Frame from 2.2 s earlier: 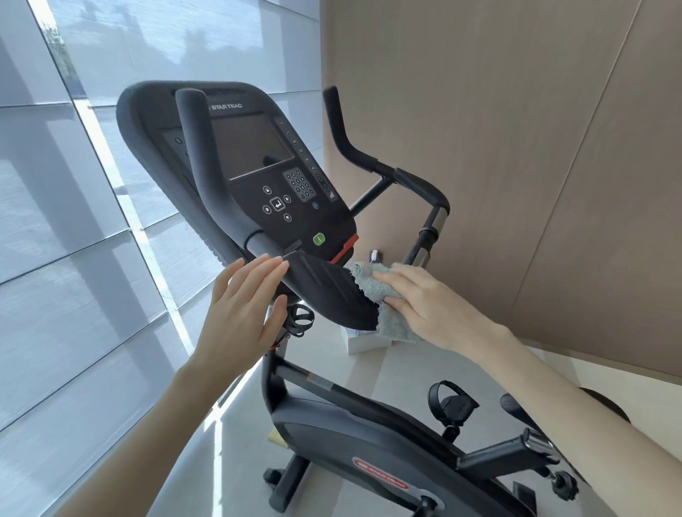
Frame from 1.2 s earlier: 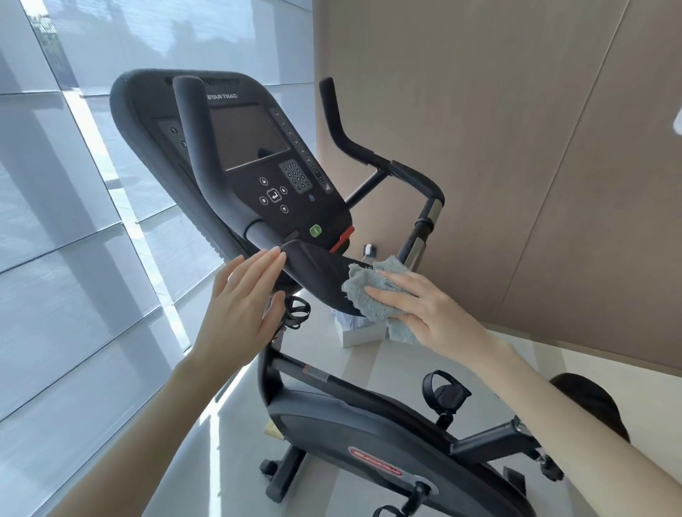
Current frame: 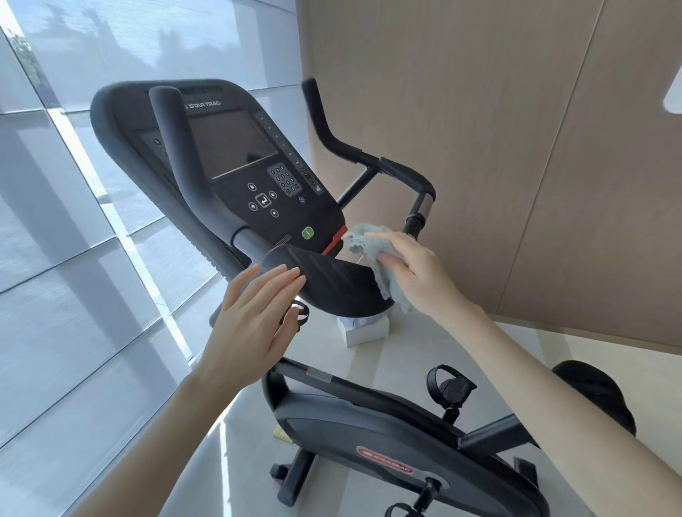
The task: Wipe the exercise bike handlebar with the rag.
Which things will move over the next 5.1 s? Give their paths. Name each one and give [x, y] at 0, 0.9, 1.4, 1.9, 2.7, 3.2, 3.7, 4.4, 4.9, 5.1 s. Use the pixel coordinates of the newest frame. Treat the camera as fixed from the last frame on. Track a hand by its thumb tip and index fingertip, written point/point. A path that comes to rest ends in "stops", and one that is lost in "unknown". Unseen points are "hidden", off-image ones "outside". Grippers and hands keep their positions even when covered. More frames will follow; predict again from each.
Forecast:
grey-green cleaning rag: [379, 260] [352, 277] [392, 266] [405, 241] [405, 249] [395, 262] [411, 251] [410, 239] [398, 249] [404, 239]
left hand: [294, 304]/[298, 280] [288, 286]/[297, 263] [365, 285]/[363, 269] [385, 293]/[371, 282] [379, 284]/[366, 275] [392, 291]/[380, 280] [387, 301]/[379, 282] [392, 311]/[379, 285] [395, 296]/[381, 284] [407, 279]/[393, 268]
right hand: [379, 253]/[366, 237] [363, 282]/[341, 265] [401, 267]/[381, 255] [416, 247]/[398, 240] [391, 240]/[399, 246] [399, 270]/[385, 259] [413, 260]/[402, 243] [412, 247]/[406, 231] [407, 255]/[393, 246] [411, 240]/[402, 230]

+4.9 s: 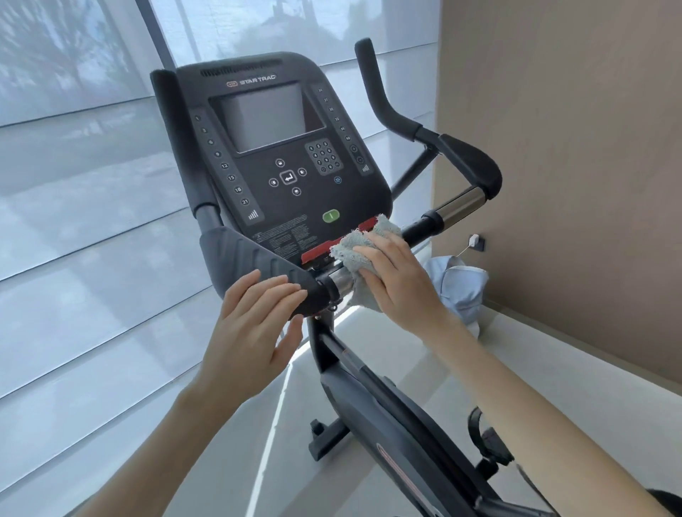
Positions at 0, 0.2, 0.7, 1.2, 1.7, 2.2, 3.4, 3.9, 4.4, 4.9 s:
grey-green cleaning rag: [360, 255] [391, 244] [412, 230] [403, 245] [404, 236] [405, 242] [380, 257] [346, 275] [397, 241] [342, 285]
left hand: [299, 309]/[300, 291] [317, 295]/[321, 277] [367, 282]/[363, 268] [375, 278]/[367, 264] [373, 283]/[363, 266] [372, 293]/[360, 268] [329, 303]/[320, 280] [305, 308]/[297, 291] [334, 302]/[326, 285] [319, 308]/[307, 279]
right hand: [363, 264]/[361, 250] [396, 246]/[394, 232] [412, 231]/[405, 221] [397, 218]/[405, 229] [408, 244]/[400, 227] [400, 259]/[398, 236] [359, 228]/[376, 242] [331, 274]/[325, 261] [396, 221]/[396, 229] [319, 270]/[322, 269]

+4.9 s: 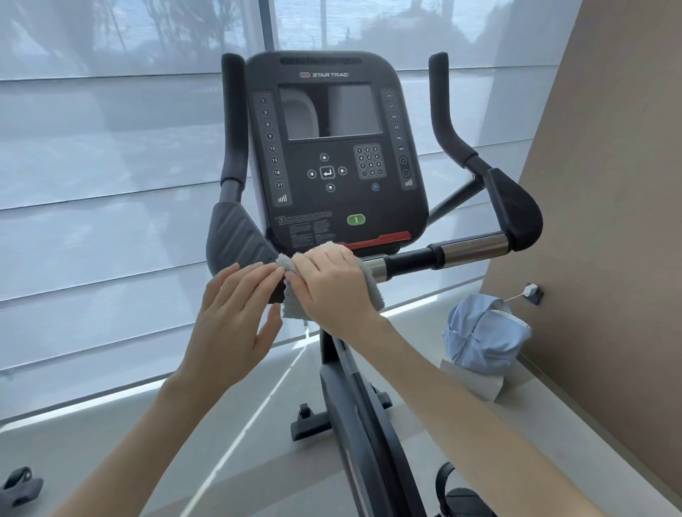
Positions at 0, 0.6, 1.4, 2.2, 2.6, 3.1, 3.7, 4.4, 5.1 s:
grey-green cleaning rag: [314, 286] [393, 258] [319, 284] [390, 263] [430, 341] outside hidden hidden outside
left hand: [275, 299]/[276, 269] [300, 306]/[304, 274] [279, 306]/[280, 278] [278, 310]/[280, 279] [311, 336]/[319, 300] outside unknown
right hand: [293, 265]/[303, 265] [389, 270]/[392, 244] [298, 259]/[313, 271] [390, 266]/[389, 245] [428, 342]/[436, 312] outside unknown

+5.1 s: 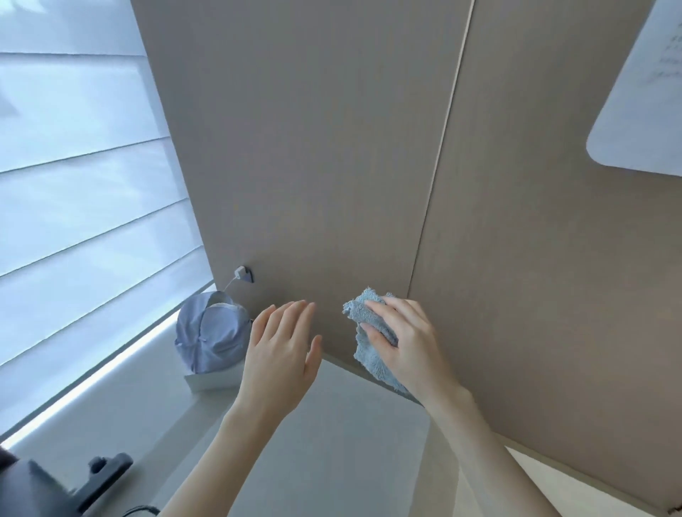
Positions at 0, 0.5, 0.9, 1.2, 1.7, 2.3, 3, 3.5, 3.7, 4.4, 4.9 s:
grey-green cleaning rag: [372, 335] [246, 228] [157, 210] [86, 196] outside outside outside outside outside outside outside
left hand: [314, 334]/[308, 313] [214, 236]/[199, 229] [123, 225]/[102, 217] [50, 210]/[27, 195] outside outside outside outside outside outside outside
right hand: [367, 324]/[371, 304] [241, 222]/[237, 208] [150, 207]/[141, 194] [79, 191]/[69, 181] outside outside outside outside outside outside outside

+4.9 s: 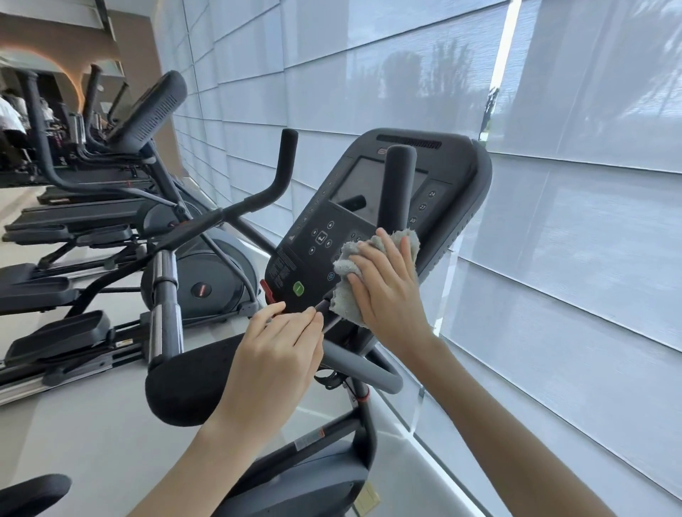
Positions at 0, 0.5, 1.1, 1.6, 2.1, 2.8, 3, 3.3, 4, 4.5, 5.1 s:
grey-green cleaning rag: [364, 273] [373, 255] [398, 180] [379, 261] [400, 180] [367, 281] [381, 178] [386, 184] [331, 270] [386, 177] [339, 276]
left hand: [316, 332]/[317, 318] [315, 327]/[317, 319] [316, 323]/[317, 317] [316, 321]/[317, 318] [316, 322]/[318, 318] [306, 339]/[311, 325] [308, 337]/[311, 326] [308, 338]/[312, 327] [300, 338]/[307, 329] stops
right hand: [356, 266]/[355, 256] [370, 255]/[370, 238] [394, 177]/[401, 153] [376, 266]/[385, 232] [391, 185]/[418, 146] [364, 285]/[363, 256] [374, 189]/[372, 166] [354, 200]/[375, 199] [328, 264]/[329, 268] [348, 200]/[374, 207] [327, 281]/[331, 292]

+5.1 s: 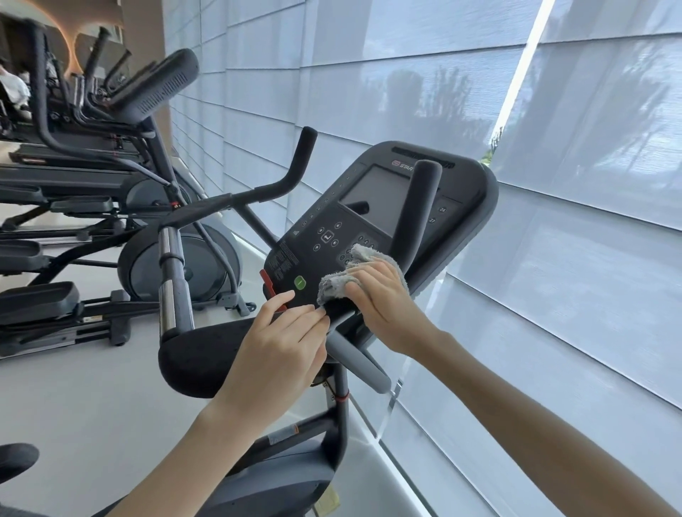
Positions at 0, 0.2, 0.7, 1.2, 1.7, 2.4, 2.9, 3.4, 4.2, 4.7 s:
grey-green cleaning rag: [359, 275] [399, 206] [397, 247] [408, 253] [346, 309] [360, 308] [418, 173] [375, 267] [395, 246] [361, 263]
left hand: [321, 330]/[326, 320] [322, 332]/[327, 322] [322, 334]/[327, 323] [320, 336]/[327, 322] [320, 333]/[326, 328] [317, 344]/[323, 320] [318, 341]/[319, 324] [320, 342]/[319, 325] [316, 337]/[318, 326] [313, 342]/[318, 325]
right hand: [350, 278]/[348, 288] [403, 204]/[389, 205] [384, 256]/[376, 257] [424, 248]/[400, 239] [353, 311]/[334, 294] [362, 316]/[359, 287] [390, 186]/[401, 188] [343, 262]/[359, 285] [350, 255]/[365, 274] [370, 247]/[355, 267]

